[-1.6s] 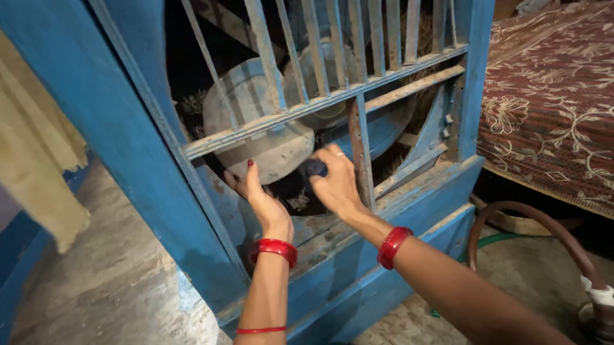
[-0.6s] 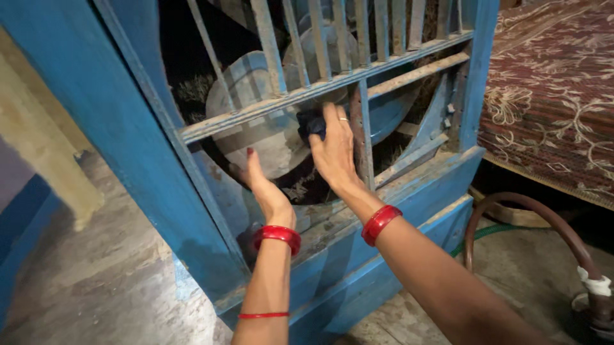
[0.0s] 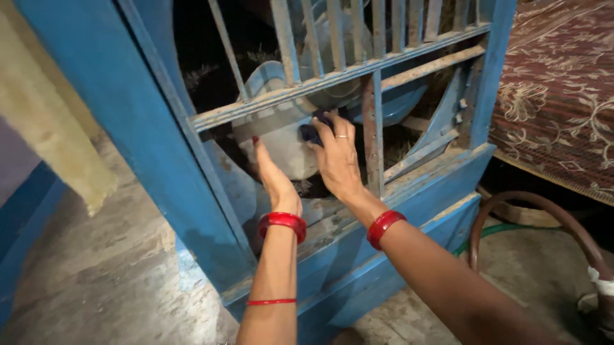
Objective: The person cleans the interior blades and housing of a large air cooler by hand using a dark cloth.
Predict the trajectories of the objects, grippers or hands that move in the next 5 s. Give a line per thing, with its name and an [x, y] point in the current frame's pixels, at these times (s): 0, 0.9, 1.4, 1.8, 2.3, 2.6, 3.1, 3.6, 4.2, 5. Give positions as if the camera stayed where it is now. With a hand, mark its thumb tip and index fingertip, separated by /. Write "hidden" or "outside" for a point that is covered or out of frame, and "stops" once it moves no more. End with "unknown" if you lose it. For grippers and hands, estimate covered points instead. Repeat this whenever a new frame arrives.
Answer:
dark blue cloth: [314, 131] [302, 142] [297, 163] [310, 134] [304, 148] [295, 165] [296, 156] [301, 143] [302, 121] [301, 122]
right hand: [313, 145]/[314, 119] [317, 150]/[310, 138] [306, 177]/[299, 162] [321, 148]/[316, 126] [312, 157]/[312, 139] [303, 181]/[299, 162] [305, 168]/[303, 154] [313, 150]/[313, 141] [304, 131]/[304, 110] [308, 130]/[305, 110]

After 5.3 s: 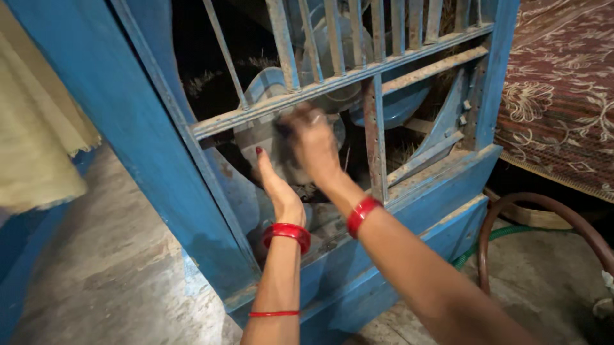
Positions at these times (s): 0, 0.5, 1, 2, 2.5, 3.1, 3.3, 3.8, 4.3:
dark blue cloth: [287, 127] [331, 117] [287, 109] [285, 117] [310, 119] [315, 117] [330, 125] [319, 128] [304, 132]
left hand: [261, 155]/[264, 149] [261, 152]/[265, 143] [261, 151]/[272, 138] [261, 154]/[270, 142] [257, 156]/[268, 146] [257, 163]/[261, 152] [256, 163]/[263, 152] stops
right hand: [295, 136]/[284, 118] [331, 126]/[336, 107] [289, 121]/[290, 104] [285, 122]/[285, 102] [286, 147]/[294, 106] [293, 136]/[283, 102] [317, 150]/[311, 120] [319, 148]/[326, 110] [316, 146]/[309, 110]

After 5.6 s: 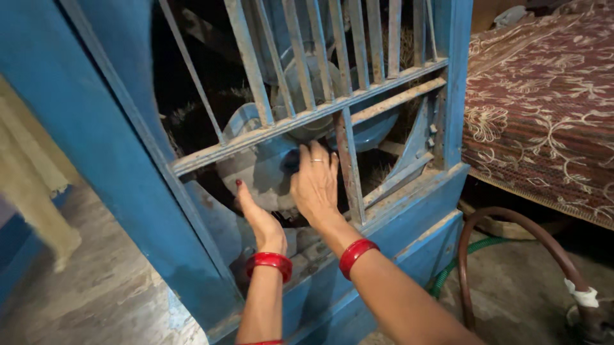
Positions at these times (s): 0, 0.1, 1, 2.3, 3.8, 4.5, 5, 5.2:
dark blue cloth: [295, 160] [296, 159] [238, 123] [252, 201] [233, 190] [283, 194] [298, 172] [298, 182]
left hand: [240, 187]/[244, 180] [240, 188]/[243, 179] [232, 192]/[235, 183] [225, 199]/[237, 186] [222, 197]/[241, 176] [222, 192]/[222, 185] [241, 174]/[236, 177] [252, 170]/[251, 172]
right hand: [301, 174]/[304, 145] [300, 174]/[308, 145] [249, 144]/[232, 124] [272, 216]/[253, 206] [240, 190]/[221, 177] [295, 194]/[284, 187] [294, 181]/[300, 161] [297, 180]/[305, 166]

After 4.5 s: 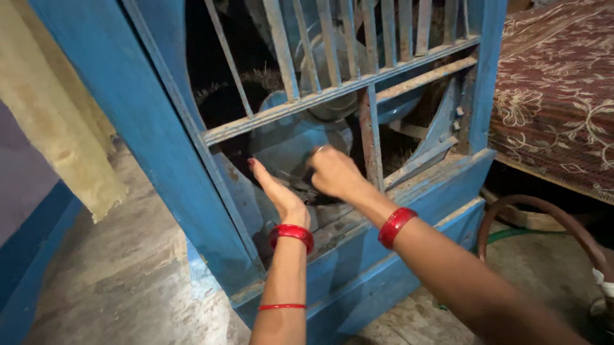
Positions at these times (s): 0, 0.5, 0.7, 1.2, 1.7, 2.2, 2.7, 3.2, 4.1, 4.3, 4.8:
dark blue cloth: [310, 172] [324, 153] [324, 163] [328, 158] [320, 149] [307, 149] [299, 167] [292, 134] [331, 155] [304, 171] [315, 157]
blue cooler fan with blades: [321, 104] [329, 103] [331, 106] [333, 106] [330, 104] [332, 105] [328, 107] [334, 105] [334, 102] stops
left hand: [254, 165]/[252, 161] [271, 150]/[265, 155] [282, 147]/[279, 151] [280, 149]/[287, 143] [272, 149]/[293, 142] [271, 153]/[278, 147] [266, 156]/[296, 153] [269, 157]/[274, 150] [275, 149]/[284, 146] [272, 149]/[293, 144] [279, 154]/[281, 154]
right hand: [322, 173]/[310, 166] [320, 161]/[327, 142] [323, 160]/[332, 148] [337, 161]/[342, 147] [328, 156]/[328, 140] [313, 164]/[310, 146] [309, 185]/[294, 171] [301, 150]/[283, 134] [334, 168]/[336, 146] [319, 182]/[313, 162] [315, 165]/[324, 148]

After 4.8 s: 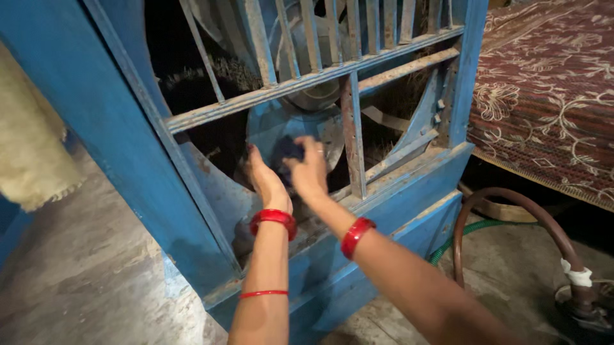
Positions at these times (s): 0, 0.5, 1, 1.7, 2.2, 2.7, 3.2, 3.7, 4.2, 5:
dark blue cloth: [290, 152] [286, 149] [289, 150] [278, 212] outside outside outside outside [216, 331] outside
blue cooler fan with blades: [311, 93] [304, 101] [300, 102] [280, 120] stops
left hand: [251, 149]/[254, 149] [244, 158]/[240, 166] [237, 147]/[238, 150] [273, 217]/[279, 210] outside outside outside outside outside outside
right hand: [289, 161]/[300, 144] [281, 161]/[292, 142] [288, 157]/[291, 139] [283, 188]/[269, 195] outside outside outside outside [219, 342]/[214, 321] outside

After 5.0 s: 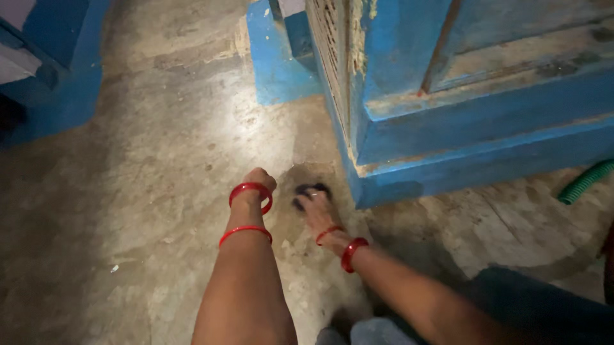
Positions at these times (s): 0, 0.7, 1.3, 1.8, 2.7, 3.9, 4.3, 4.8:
dark blue cloth: [310, 195] [294, 197] [306, 133] outside outside outside outside outside
left hand: [267, 182]/[268, 184] [273, 172]/[267, 177] [280, 64]/[311, 122] outside outside outside outside outside
right hand: [310, 211]/[298, 198] [292, 198]/[287, 189] [318, 103]/[291, 99] outside outside outside outside outside

